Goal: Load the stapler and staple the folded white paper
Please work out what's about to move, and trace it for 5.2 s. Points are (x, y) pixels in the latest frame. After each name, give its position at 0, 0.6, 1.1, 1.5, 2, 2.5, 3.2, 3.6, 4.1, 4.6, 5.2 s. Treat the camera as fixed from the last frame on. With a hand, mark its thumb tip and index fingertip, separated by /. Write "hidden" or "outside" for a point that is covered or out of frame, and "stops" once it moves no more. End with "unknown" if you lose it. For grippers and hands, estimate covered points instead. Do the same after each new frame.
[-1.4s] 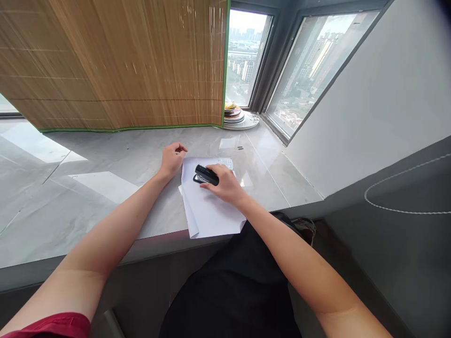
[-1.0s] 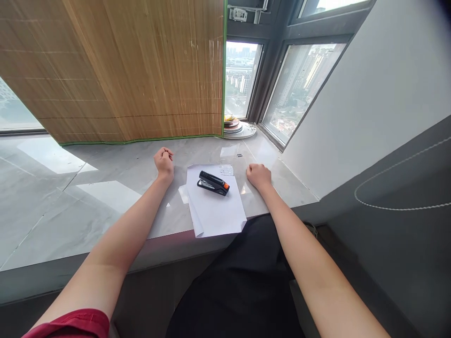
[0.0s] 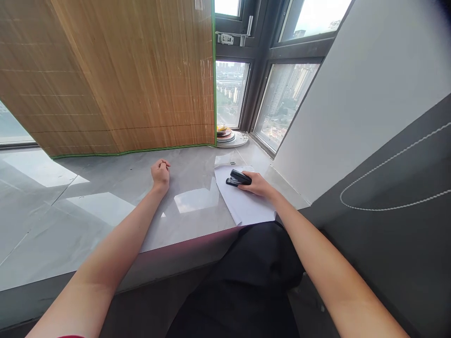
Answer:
black stapler with orange button: (240, 178) (242, 182) (242, 182) (200, 188) (167, 195) (167, 195) (170, 193) (211, 185) (214, 184) stops
folded white paper: (245, 197) (246, 196) (246, 198) (199, 206) (167, 215) (167, 215) (172, 214) (214, 204) (221, 209) stops
left hand: (168, 166)/(168, 167) (168, 167)/(168, 168) (168, 167)/(168, 169) (146, 162)/(140, 168) (124, 160)/(119, 170) (122, 162)/(116, 171) (128, 159)/(123, 169) (186, 176)/(182, 179) (196, 193)/(195, 188) (195, 193)/(194, 187) (193, 196)/(195, 186)
right hand: (238, 187)/(237, 181) (263, 175)/(263, 181) (232, 170)/(227, 165) (198, 174)/(195, 168) (174, 172)/(171, 169) (230, 170)/(231, 177) (171, 203)/(172, 196) (212, 193)/(212, 187) (217, 188)/(214, 183) (231, 174)/(228, 184) (232, 177)/(240, 188)

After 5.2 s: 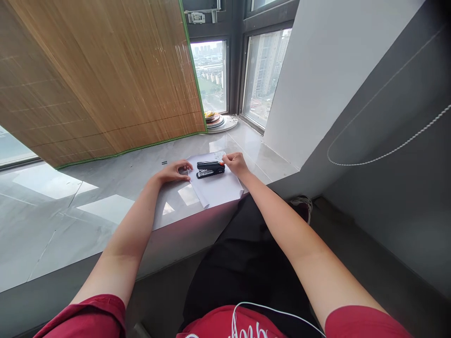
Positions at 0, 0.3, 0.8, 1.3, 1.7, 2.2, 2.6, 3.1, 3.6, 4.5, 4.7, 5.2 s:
black stapler with orange button: (211, 169) (211, 169) (210, 167) (204, 161) (204, 161) (212, 169) stops
small strip of staples: (164, 162) (164, 162) (164, 162) (164, 162) (164, 162) (164, 162) (164, 162) (164, 162) (164, 162) (176, 155) (181, 153) (195, 161)
small strip of staples: hidden hidden hidden hidden hidden (185, 158) (189, 155) (198, 159) (198, 157) (233, 143) stops
left hand: (192, 180)/(192, 172) (191, 180)/(193, 172) (190, 182)/(193, 172) (189, 155)/(201, 161) (189, 157)/(198, 158) (186, 154)/(190, 151) (192, 150)/(195, 153) (199, 162)/(193, 153) (196, 158)/(190, 153) (178, 154)/(177, 153) (185, 153)/(182, 150) (199, 163)/(198, 158)
right hand: (224, 157)/(233, 165) (218, 157)/(222, 164) (212, 170)/(210, 163) (213, 161)/(203, 163) (212, 162)/(202, 164) (214, 172)/(212, 164) (214, 174)/(212, 167) (206, 166)/(199, 159) (207, 163)/(199, 158) (232, 149)/(232, 150) (235, 150)/(234, 151) (209, 169)/(208, 164)

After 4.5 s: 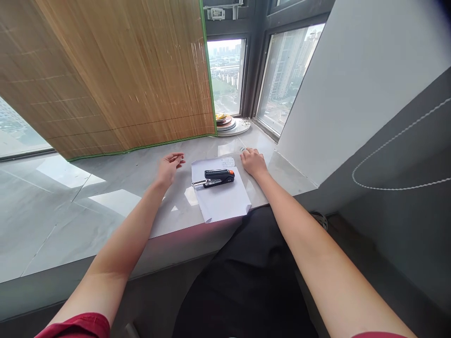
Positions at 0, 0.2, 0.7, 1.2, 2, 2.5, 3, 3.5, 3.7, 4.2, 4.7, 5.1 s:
black stapler with orange button: (218, 177) (218, 177) (217, 177) (217, 176) (219, 170) (220, 169) (219, 171) (220, 170) (225, 168) (223, 170) (223, 173) (214, 176)
small strip of staples: (181, 158) (187, 156) (199, 166) (201, 179) (200, 173) (204, 172) hidden hidden hidden hidden hidden hidden
left hand: (183, 156)/(183, 155) (191, 156)/(188, 153) (204, 169)/(203, 163) (206, 184)/(208, 173) (205, 171)/(203, 168) (207, 175)/(205, 169) (209, 178)/(208, 175) (209, 178)/(207, 175) (207, 175)/(206, 173) (209, 178)/(211, 175) (210, 183)/(209, 171) (207, 183)/(204, 171)
right hand: (242, 155)/(241, 156) (245, 156)/(243, 157) (214, 176)/(214, 170) (213, 180)/(214, 176) (216, 174)/(217, 168) (218, 174)/(220, 168) (218, 175)/(218, 169) (219, 174)/(219, 169) (221, 172)/(223, 166) (221, 174)/(221, 168) (218, 179)/(219, 172) (207, 182)/(210, 175)

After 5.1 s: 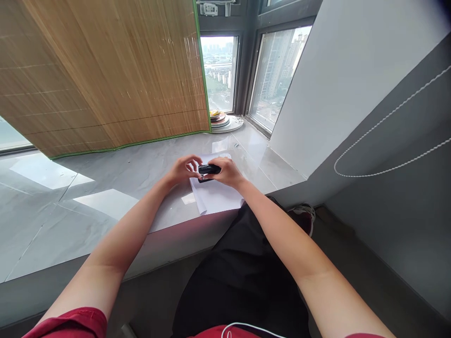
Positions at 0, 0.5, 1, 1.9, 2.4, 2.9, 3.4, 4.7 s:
black stapler with orange button: (210, 172) (246, 156) (244, 159) (233, 162) (224, 165) stops
folded white paper: (215, 186) (216, 184) (213, 183) (214, 195) stops
left hand: (204, 178)/(200, 166) (192, 159)/(188, 162) (188, 153)/(184, 158) (221, 185)/(223, 172) (226, 193)/(228, 173) stops
right hand: (204, 177)/(206, 170) (241, 157)/(242, 153) (238, 154)/(240, 154) (222, 160)/(225, 160) (214, 164)/(214, 162) (213, 163)/(212, 159) (213, 163)/(212, 163) (215, 164)/(214, 164)

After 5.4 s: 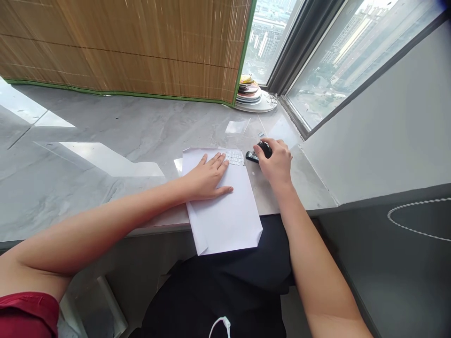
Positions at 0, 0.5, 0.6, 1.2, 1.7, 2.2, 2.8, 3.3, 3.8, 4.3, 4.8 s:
black stapler with orange button: (260, 152) (245, 149) (232, 153) (215, 172) (215, 172) (215, 166) (266, 162) (266, 162) (266, 162) (206, 167) (152, 172)
folded white paper: (221, 200) (221, 200) (221, 200) (221, 200) (221, 200) (223, 189) (267, 179) (267, 179) (267, 180) (211, 190) (209, 193)
left hand: (233, 189)/(230, 162) (228, 173)/(225, 149) (218, 152)/(215, 136) (177, 104)/(183, 125) (182, 111)/(183, 128) (182, 115)/(185, 129) (181, 113)/(169, 131) (171, 109)/(169, 102) (169, 110)/(170, 114) (154, 108)/(158, 111) (111, 152)/(117, 143)
right hand: (256, 146)/(259, 143) (247, 149)/(246, 140) (231, 155)/(230, 146) (259, 147)/(256, 165) (237, 152)/(238, 162) (218, 172)/(214, 163) (293, 154)/(289, 165) (288, 161)/(285, 171) (261, 147)/(254, 137) (202, 151)/(198, 140) (168, 144)/(166, 141)

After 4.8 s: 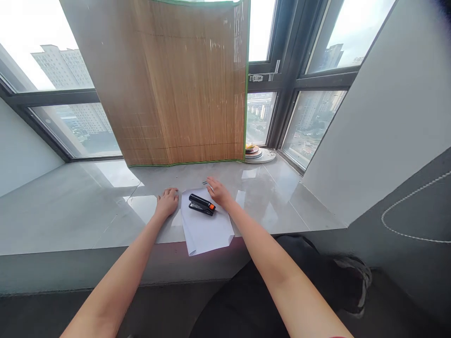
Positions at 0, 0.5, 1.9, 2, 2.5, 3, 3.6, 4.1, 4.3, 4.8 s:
black stapler with orange button: (202, 205) (202, 205) (230, 199) (231, 199) (234, 202) (233, 202) (232, 198) (229, 199) (235, 196) (234, 198)
left hand: (175, 196)/(177, 191) (178, 194)/(179, 187) (216, 205)/(217, 199) (219, 209)/(219, 202) (218, 209)/(218, 200) (219, 210)/(217, 199) (207, 189)/(208, 187) (207, 194)/(213, 191) (206, 195)/(208, 190) (209, 193)/(208, 196)
right hand: (208, 188)/(206, 186) (222, 190)/(222, 197) (233, 204)/(232, 198) (236, 203)/(232, 197) (245, 193)/(241, 196) (249, 190)/(250, 204) (237, 203)/(234, 196) (237, 203)/(227, 205) (241, 199)/(236, 195) (236, 204)/(237, 199)

